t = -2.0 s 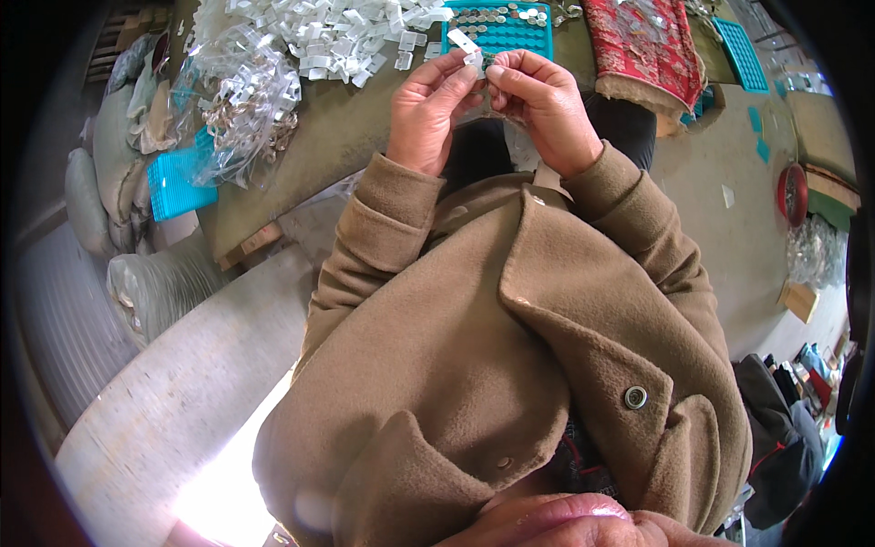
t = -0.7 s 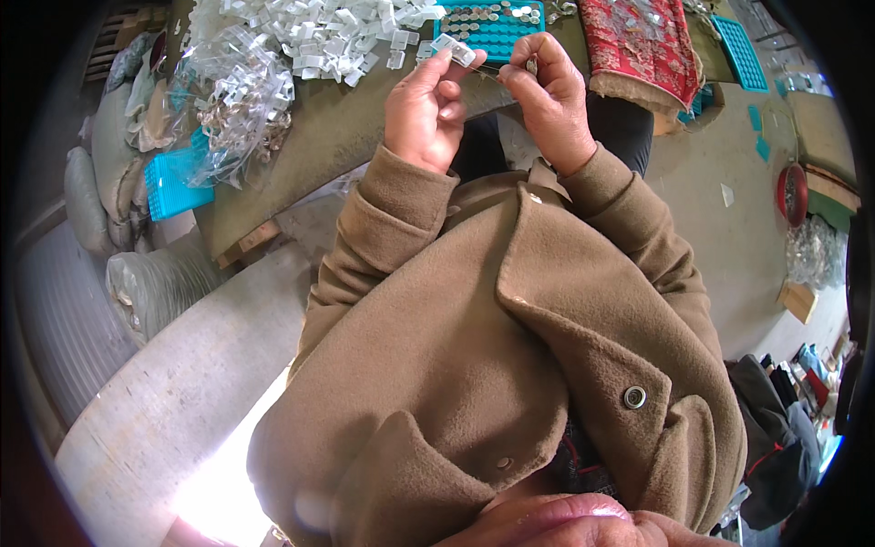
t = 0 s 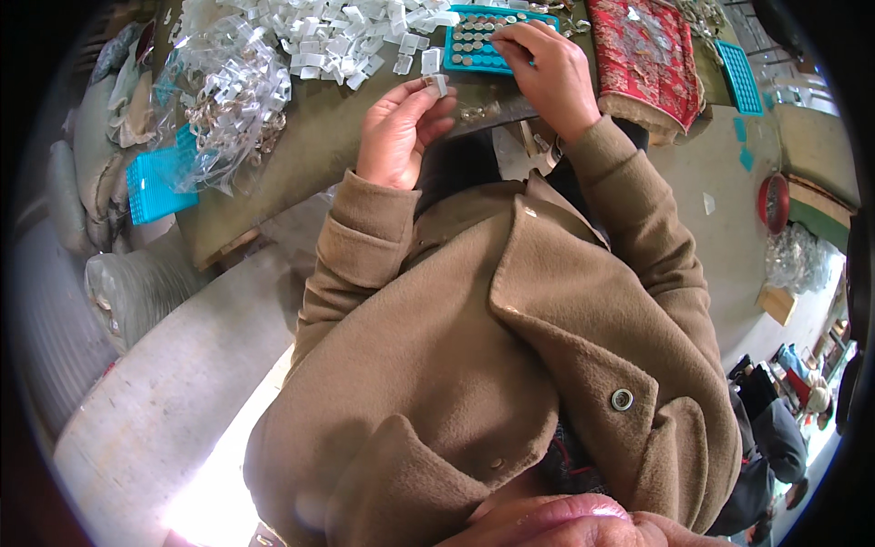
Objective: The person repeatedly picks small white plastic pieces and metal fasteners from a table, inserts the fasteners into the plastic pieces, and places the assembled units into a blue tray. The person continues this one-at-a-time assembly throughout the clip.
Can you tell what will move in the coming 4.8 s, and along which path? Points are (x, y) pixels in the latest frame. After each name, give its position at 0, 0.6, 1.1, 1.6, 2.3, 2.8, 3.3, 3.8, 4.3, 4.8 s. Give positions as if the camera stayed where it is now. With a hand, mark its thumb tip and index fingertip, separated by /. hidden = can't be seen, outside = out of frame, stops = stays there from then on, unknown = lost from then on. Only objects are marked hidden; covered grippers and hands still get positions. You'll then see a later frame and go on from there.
small white hinged plastic case: (435, 72) (439, 72) (442, 66) (459, 70) (445, 74) (466, 72) (479, 85) (505, 84) (516, 90) (505, 122)
LED wire bundle with circuit board: (476, 112) (475, 114) (487, 104) (481, 110) (473, 118) (500, 126) (514, 136) (528, 148) (544, 141) (525, 164)
left hand: (426, 87)/(434, 81) (432, 87)/(445, 79) (436, 82)/(447, 70) (457, 93)/(464, 78) (435, 83)/(448, 82) (457, 90)/(469, 80) (482, 106)/(483, 86) (493, 99)/(503, 89) (488, 104)/(502, 101) (483, 120)/(500, 122)
right hand: (500, 46)/(499, 38) (472, 44)/(466, 33) (484, 46)/(487, 34) (470, 86)/(473, 74) (473, 40)/(468, 30) (484, 77)/(482, 65) (498, 98)/(489, 93) (514, 81)/(509, 91) (522, 78)/(497, 84) (511, 147)/(495, 108)

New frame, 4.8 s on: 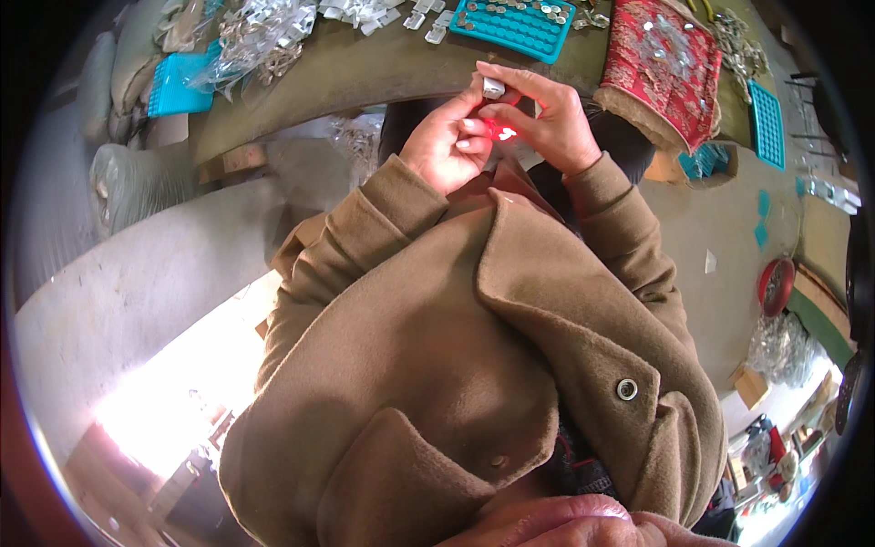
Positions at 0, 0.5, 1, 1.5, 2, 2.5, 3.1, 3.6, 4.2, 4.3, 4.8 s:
small white hinged plastic case: (492, 88) (488, 115) (505, 113) (542, 117) (552, 119) (511, 87) (492, 97) (484, 92) (466, 70) (452, 64) (479, 87)
LED wire bundle with circuit board: (503, 133) (478, 148) (482, 159) (516, 163) (522, 167) (512, 142) (485, 148) (472, 143) (461, 119) (457, 120) (472, 136)
left hand: (471, 81)/(489, 88) (479, 116)/(494, 118) (500, 112)/(515, 117) (539, 117)/(551, 123) (540, 107)/(561, 125) (492, 77)/(514, 93) (478, 85)/(498, 102) (469, 81)/(484, 98) (461, 64)/(472, 74) (448, 55)/(471, 67) (483, 63)/(491, 76)
right hand: (491, 111)/(485, 71) (502, 120)/(503, 91) (661, 69)/(666, 66) (647, 71)/(653, 69) (657, 82)/(655, 79) (547, 89)/(542, 77) (513, 100)/(508, 91) (503, 91)/(503, 87) (524, 61)/(518, 52) (576, 29)/(574, 18) (622, 34)/(618, 24)

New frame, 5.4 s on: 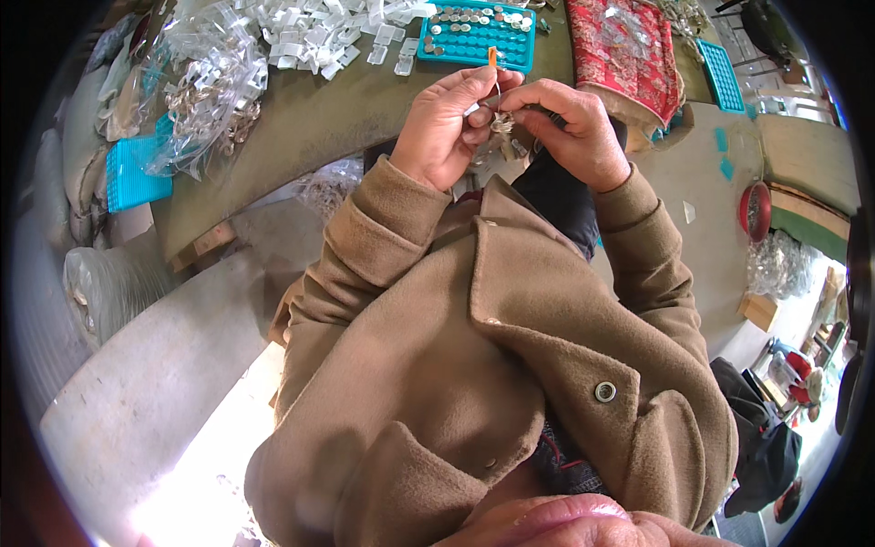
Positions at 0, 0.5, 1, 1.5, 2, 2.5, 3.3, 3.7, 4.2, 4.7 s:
small white hinged plastic case: (470, 109) (457, 115) (444, 121) (423, 130) (404, 123) (385, 116) hidden hidden hidden hidden
small white hinged plastic case: (381, 44) (381, 44) (381, 44) (381, 44) (379, 47) (419, 77) (414, 84) (418, 81) (426, 84) (425, 84)
LED wire bundle with circuit board: (500, 123) (493, 150) (494, 141) (471, 115) (459, 153) (443, 130) (449, 149) (454, 146) (454, 145) (447, 143)
left hand: (485, 70)/(501, 72) (482, 95)/(488, 99) (479, 104)/(478, 104) (460, 123)/(460, 120) (378, 53)/(362, 54) (418, 97)/(418, 83) (410, 111)/(412, 86) (414, 109)/(414, 82) (417, 112)/(417, 85) (423, 110)/(417, 85)
right hand: (520, 115)/(511, 102) (517, 93)/(504, 74) (498, 97)/(495, 94) (486, 91)/(484, 90) (452, 117)/(452, 116) (435, 88)/(432, 87) (434, 113)/(428, 108) (438, 107)/(435, 108) stops

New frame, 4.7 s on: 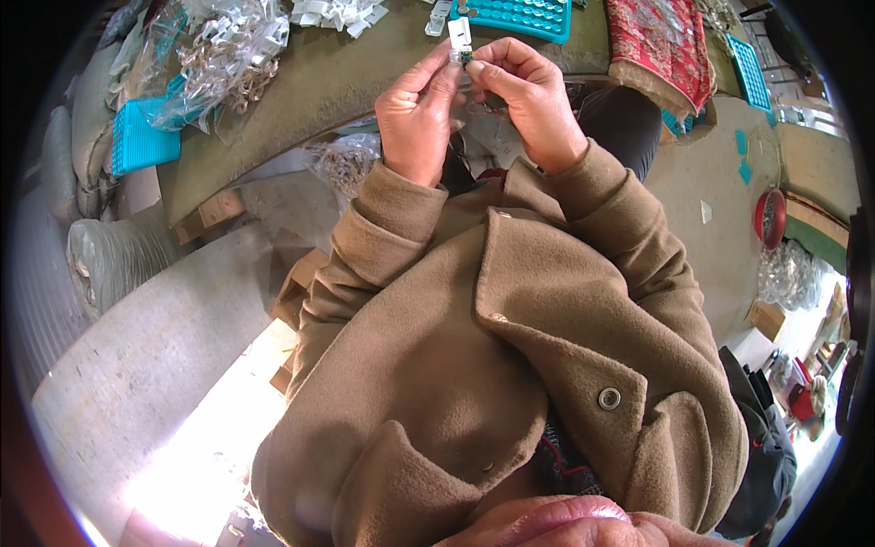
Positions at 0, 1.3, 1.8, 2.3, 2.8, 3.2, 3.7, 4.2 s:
small white hinged plastic case: (459, 41) (439, 52) (443, 55) (429, 39) (429, 33) (427, 21) (446, 24) (432, 28)
LED wire bundle with circuit board: (479, 104) (455, 138) (474, 153) (446, 125) (445, 117) (442, 107) (445, 109) (449, 116)
left hand: (455, 68)/(449, 43) (435, 56)/(446, 47) (428, 58)/(444, 57) (435, 61)/(446, 52) (435, 52)/(446, 45) (437, 38)/(449, 33) (452, 48)/(459, 38) (438, 44)/(449, 42)
right hand: (475, 66)/(474, 63) (490, 77)/(486, 61) (481, 75)/(487, 63) (474, 10)/(481, 3) (475, 4)/outside (472, 13)/(470, 1) (469, 39)/(465, 24) (474, 13)/(470, 9)

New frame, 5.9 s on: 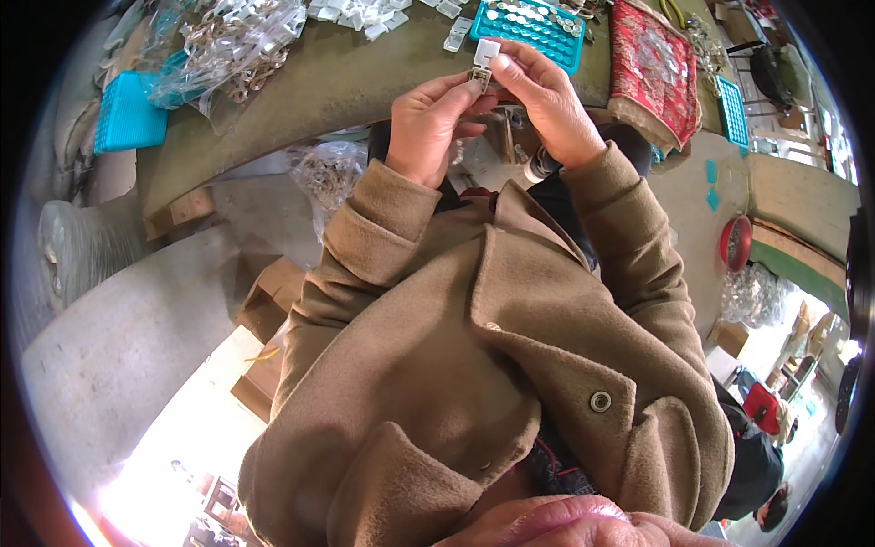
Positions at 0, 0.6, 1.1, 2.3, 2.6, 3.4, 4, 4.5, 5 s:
small white hinged plastic case: (483, 66) (496, 82) (510, 90) (579, 110) (584, 103) (584, 107) (621, 91) (594, 93) (560, 86)
LED wire bundle with circuit board: (458, 150) (509, 135) (510, 120) (543, 151) (543, 142) (547, 145) (576, 135) (557, 139) (518, 129)
left hand: (474, 85)/(482, 75) (472, 82)/(486, 84) (483, 78)/(499, 101) (569, 97)/(585, 117) (574, 88)/(593, 112) (578, 95)/(592, 115) (607, 73)/(618, 95) (589, 78)/(591, 96) (546, 68)/(554, 85)
right hand: (493, 71)/(482, 49) (504, 72)/(474, 65) (517, 101)/(506, 74) (657, 71)/(652, 62) (659, 75)/(650, 69) (658, 83)/(651, 75) (643, 96)/(636, 91) (609, 99)/(608, 91) (576, 87)/(574, 80)

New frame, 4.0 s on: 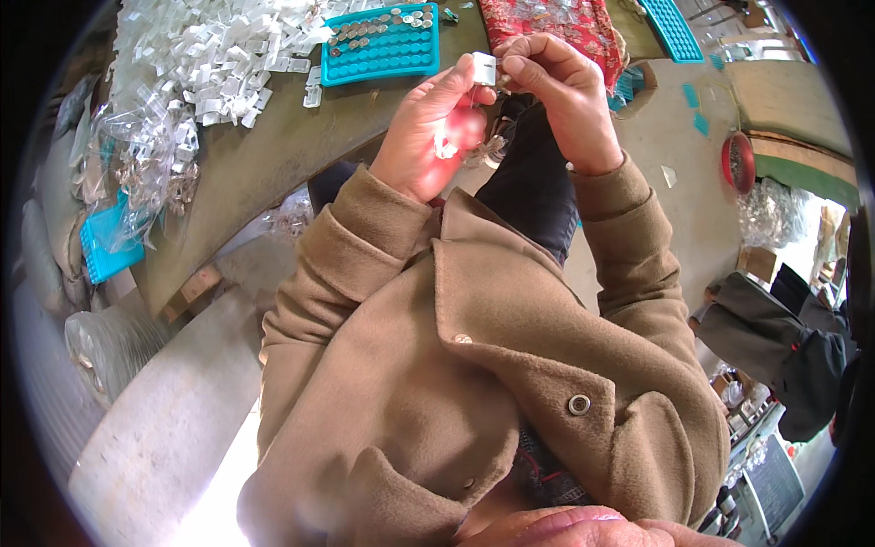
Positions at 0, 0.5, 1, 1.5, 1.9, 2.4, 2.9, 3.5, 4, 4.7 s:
small white hinged plastic case: (483, 70) (459, 84) (422, 94) (401, 94) hidden hidden hidden hidden hidden hidden
LED wire bundle with circuit board: (447, 145) (435, 154) (397, 158) (380, 167) (177, 162) hidden hidden hidden hidden hidden
LED wire bundle with circuit board: hidden hidden hidden hidden hidden outside (401, 25) (396, 107) (406, 121) (402, 121)
left hand: (455, 59)/(483, 75) (443, 72)/(459, 88) (400, 83)/(418, 95) (377, 79)/(407, 87) (121, 106)/(139, 89) (75, 185)/(77, 162) (352, 70)/(365, 26) (380, 110)/(384, 112) (389, 104)/(384, 99) (325, 94)/(308, 97)
right hand: (515, 61)/(507, 58) (483, 80)/(476, 73) (437, 87)/(433, 80) (439, 68)/(431, 59) (467, 18)/(468, 9) outside (422, 25)/(414, 14) (414, 97)/(387, 78) (403, 85)/(403, 84) (407, 89)/(413, 87)

